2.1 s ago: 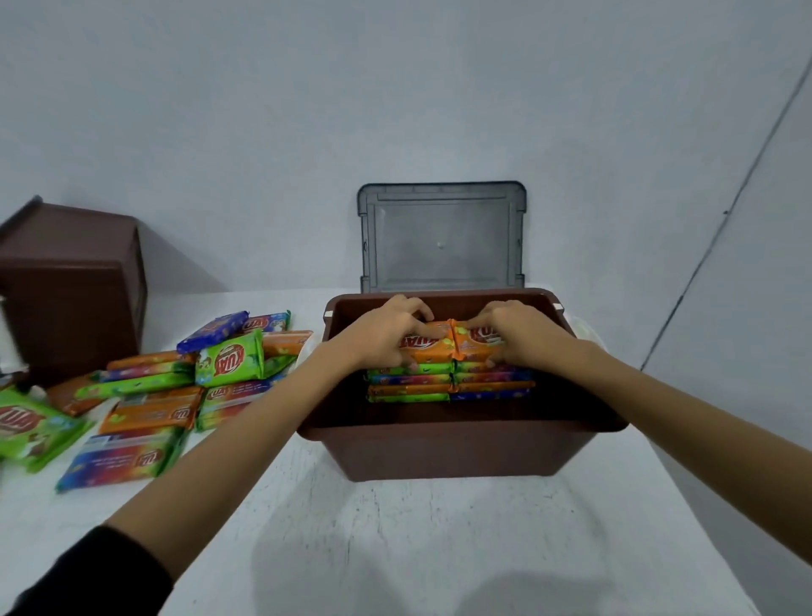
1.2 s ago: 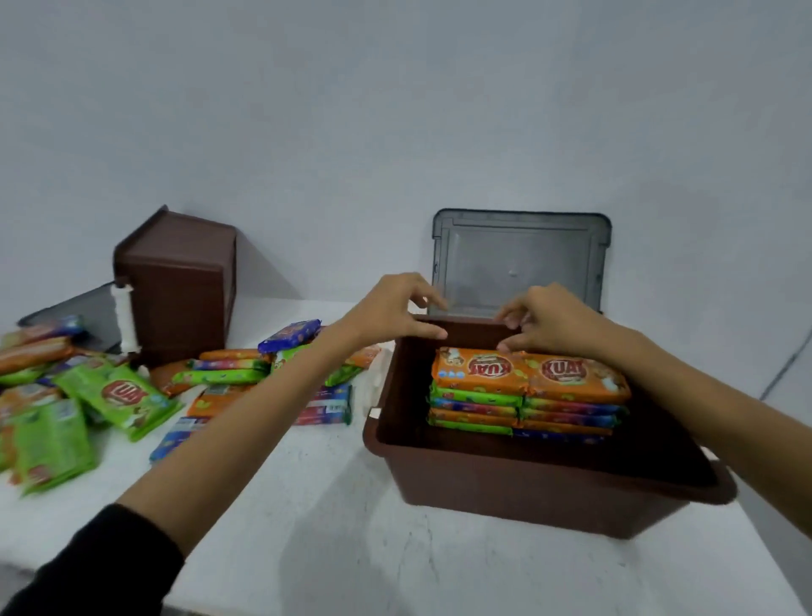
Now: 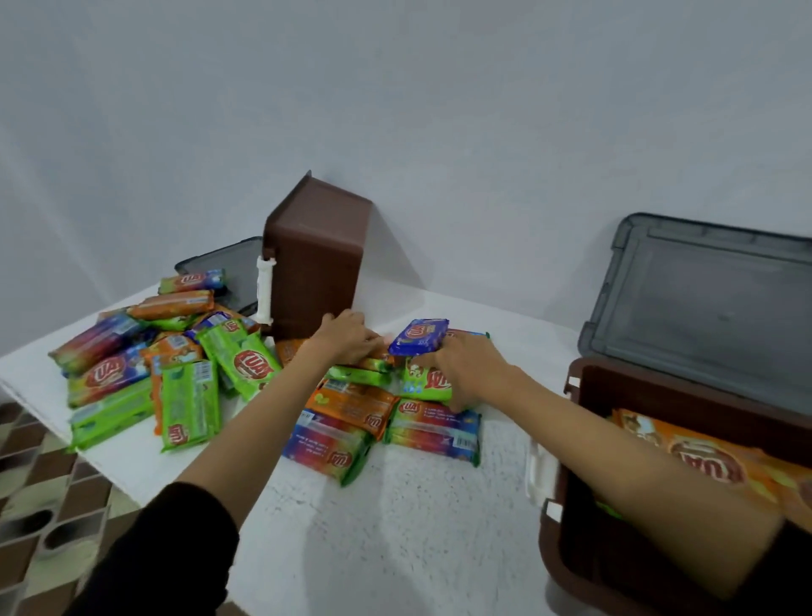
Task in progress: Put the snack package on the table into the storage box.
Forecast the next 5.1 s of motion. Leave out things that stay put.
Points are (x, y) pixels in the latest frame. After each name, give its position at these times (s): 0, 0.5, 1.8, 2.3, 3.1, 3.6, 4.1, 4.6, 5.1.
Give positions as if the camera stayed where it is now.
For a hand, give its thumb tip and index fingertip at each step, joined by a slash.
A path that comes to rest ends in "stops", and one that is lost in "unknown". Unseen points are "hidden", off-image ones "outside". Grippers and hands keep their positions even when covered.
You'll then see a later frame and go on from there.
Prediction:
orange snack pack: (374, 353) (374, 357) (463, 308) (739, 506) (716, 569) (705, 598) (657, 561) stops
green snack pack: (429, 378) (437, 381) (570, 306) outside outside outside outside stops
rainbow snack pack: (324, 445) (324, 445) (324, 445) (324, 445) (324, 445) (324, 445) (324, 445) (329, 448) (323, 474)
left hand: (384, 332)/(379, 332) (387, 351)/(376, 348) (495, 328)/(478, 273) (766, 562)/(781, 451) unknown
right hand: (440, 398)/(408, 346) (451, 406)/(416, 348) (546, 330)/(558, 246) outside outside/(732, 555) outside/(722, 551) (591, 391)/(555, 361) (412, 444)/(378, 395) (424, 467)/(373, 412)

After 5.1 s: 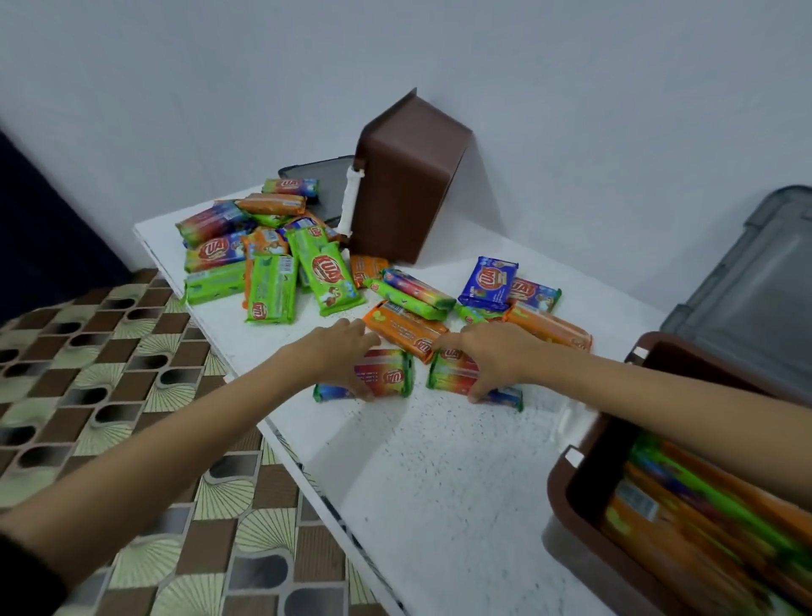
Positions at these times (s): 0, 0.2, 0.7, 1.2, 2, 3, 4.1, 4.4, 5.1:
rainbow snack pack: (368, 376) (368, 377) (368, 335) (704, 393) (678, 574) (665, 524) stops
rainbow snack pack: (475, 378) (475, 379) (501, 310) outside outside outside stops
green snack pack: (325, 269) (325, 269) (325, 269) (325, 269) (325, 269) (325, 269) (325, 279) (325, 284) (369, 253)
rainbow snack pack: (416, 287) (416, 287) (416, 287) (416, 287) (416, 287) (416, 287) (414, 289) (419, 294) (481, 260)
left hand: (374, 397)/(383, 334) (373, 398)/(402, 341) (376, 358)/(407, 304) (727, 438)/outside (695, 595)/(772, 576) (663, 370)/(656, 352) (314, 306)/(355, 266) (316, 311)/(354, 278) (362, 280)/(393, 234)
right hand: (459, 395)/(424, 335) (466, 399)/(430, 340) (491, 336)/(469, 266) outside outside/(793, 588) (705, 414)/(682, 360) (411, 294)/(402, 276) (404, 300)/(397, 275) (462, 282)/(454, 221)

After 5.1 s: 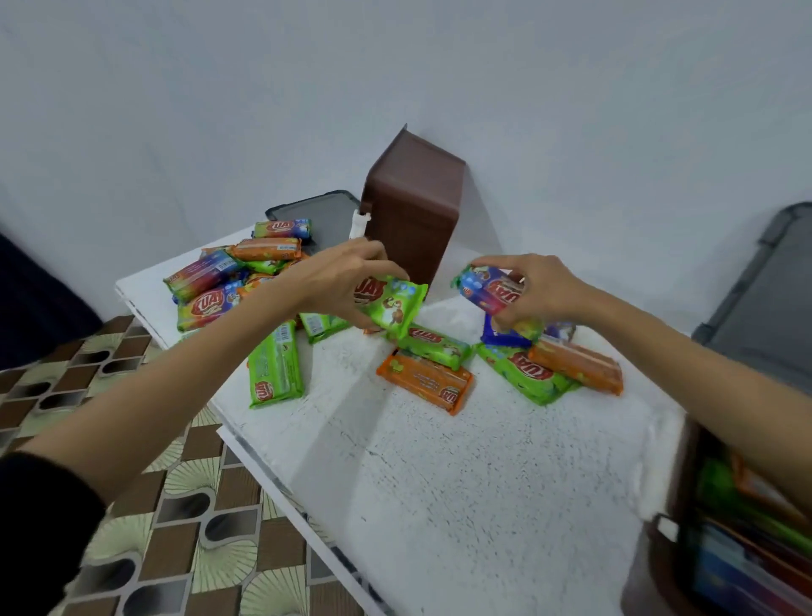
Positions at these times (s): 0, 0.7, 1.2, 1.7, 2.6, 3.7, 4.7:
green snack pack: (387, 302) outside outside outside (784, 598) stops
rainbow snack pack: (497, 295) outside outside outside outside stops
green snack pack: (431, 345) (431, 345) (431, 345) (431, 345) (431, 345) (436, 346) outside
orange snack pack: (577, 363) (577, 363) (577, 363) (577, 363) (577, 363) (575, 373) outside
left hand: (380, 330)/(408, 278) outside outside/(800, 599) outside outside (434, 366)/(460, 339) outside
right hand: (489, 324)/(471, 260) outside outside outside outside (562, 385)/(531, 329) outside

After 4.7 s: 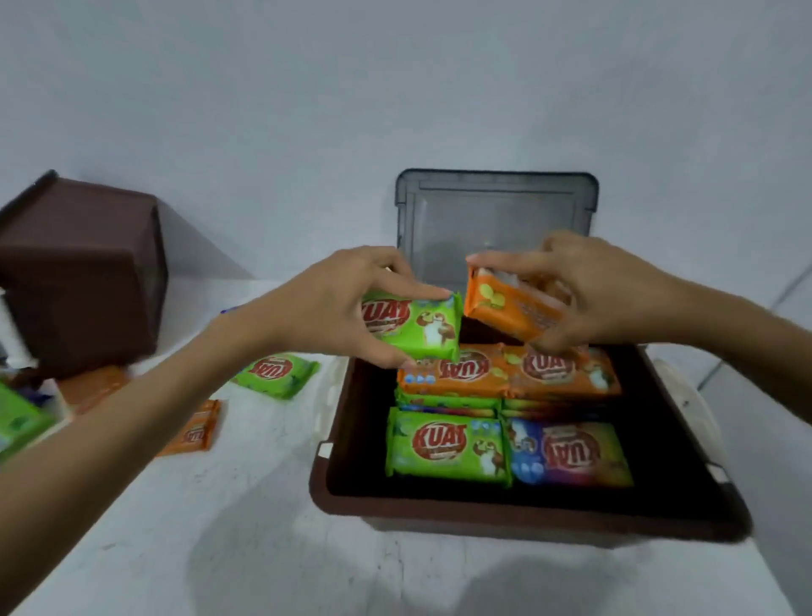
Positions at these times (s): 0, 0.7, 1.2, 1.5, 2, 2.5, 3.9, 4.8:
green snack pack: (409, 324) (474, 446) (450, 452) stops
orange snack pack: (518, 309) (567, 452) (580, 460) stops
orange snack pack: (193, 429) (193, 429) (193, 429) (193, 429) (169, 427) (140, 434) (405, 376) (463, 434)
green snack pack: (274, 373) (274, 373) (274, 373) (274, 373) (258, 374) (249, 422) (515, 369) (563, 443)
left hand: (418, 365)/(456, 291) (467, 494)/(484, 421) (488, 410)/(480, 384) (297, 303)/(303, 301) (182, 452)/(180, 404) (167, 451)/(151, 405) (409, 410)/(439, 331) (477, 470)/(492, 416)
right hand: (515, 347)/(464, 245) (551, 480)/(493, 399) (505, 414)/(469, 360) (386, 319)/(358, 272) (255, 396)/(241, 323) (283, 441)/(233, 395) (534, 419)/(467, 333) (561, 473)/(511, 404)

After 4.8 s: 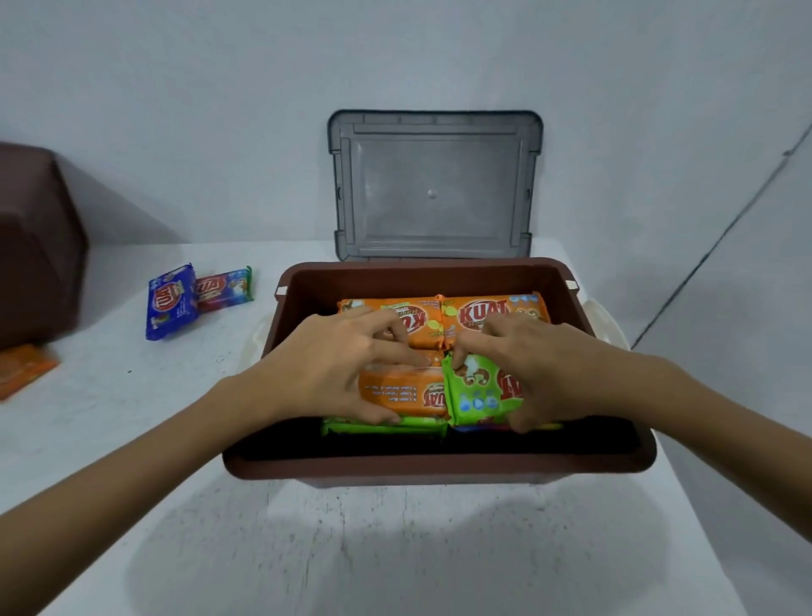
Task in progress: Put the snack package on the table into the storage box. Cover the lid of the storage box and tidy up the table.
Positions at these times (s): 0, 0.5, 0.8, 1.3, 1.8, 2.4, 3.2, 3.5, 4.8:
gray box lid: (433, 191) (433, 191) (433, 191) (433, 191) (437, 198) (420, 171) (440, 274) (430, 302) (423, 304)
green snack pack: (495, 390) (492, 384) (511, 376) (511, 376) (511, 376) (511, 376) (511, 376) hidden hidden
left hand: (405, 423)/(425, 368) (400, 417)/(431, 358) (413, 304)/(429, 274) (384, 211)/(355, 150) (380, 198)/(347, 133) (293, 111)/(219, 66) (203, 294)/(290, 289) (257, 326)/(275, 305) (337, 353)/(297, 284)
right hand: (491, 418)/(443, 356) (479, 401)/(431, 349) (455, 342)/(435, 302) (472, 215)/(495, 146) (483, 195)/(520, 121) (571, 103)/(658, 33) (650, 309)/(608, 314) (615, 389)/(578, 334) (513, 342)/(595, 259)

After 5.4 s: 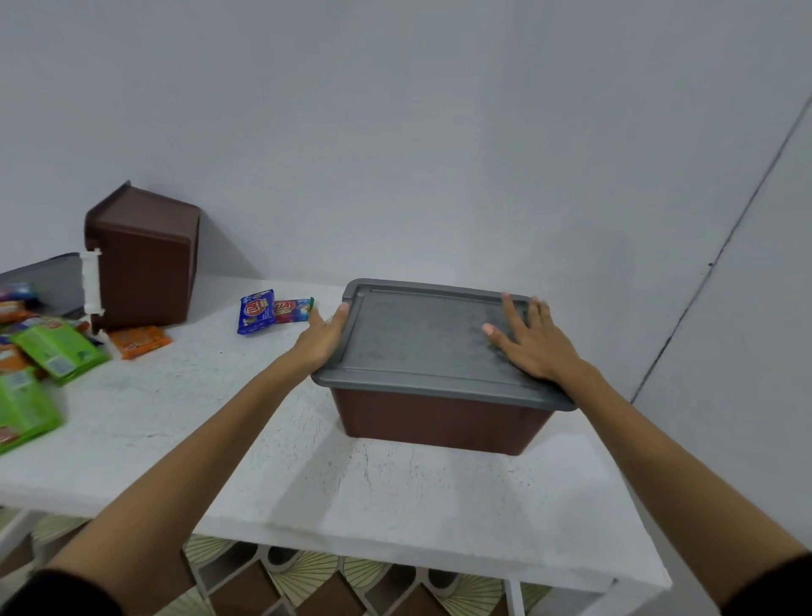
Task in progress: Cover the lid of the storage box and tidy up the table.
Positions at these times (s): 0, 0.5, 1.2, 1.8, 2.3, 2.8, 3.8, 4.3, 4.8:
gray box lid: (439, 340) (437, 342) (437, 340) (441, 342) (445, 342) (447, 338) (443, 266) (440, 254) (441, 257)
left hand: (344, 301)/(318, 304) (330, 276)/(331, 293) (325, 289)/(340, 310) (397, 325)/(371, 284) (405, 336)/(387, 300) (442, 352)/(439, 327) (446, 317)/(444, 271) (438, 296)/(439, 258) (428, 319)/(425, 270)
right hand: (488, 330)/(508, 293) (474, 341)/(478, 301) (474, 341)/(476, 302) (474, 340)/(475, 302) (474, 342)/(473, 309) (465, 357)/(460, 338) (450, 320)/(456, 280) (449, 298)/(451, 263) (451, 331)/(466, 282)

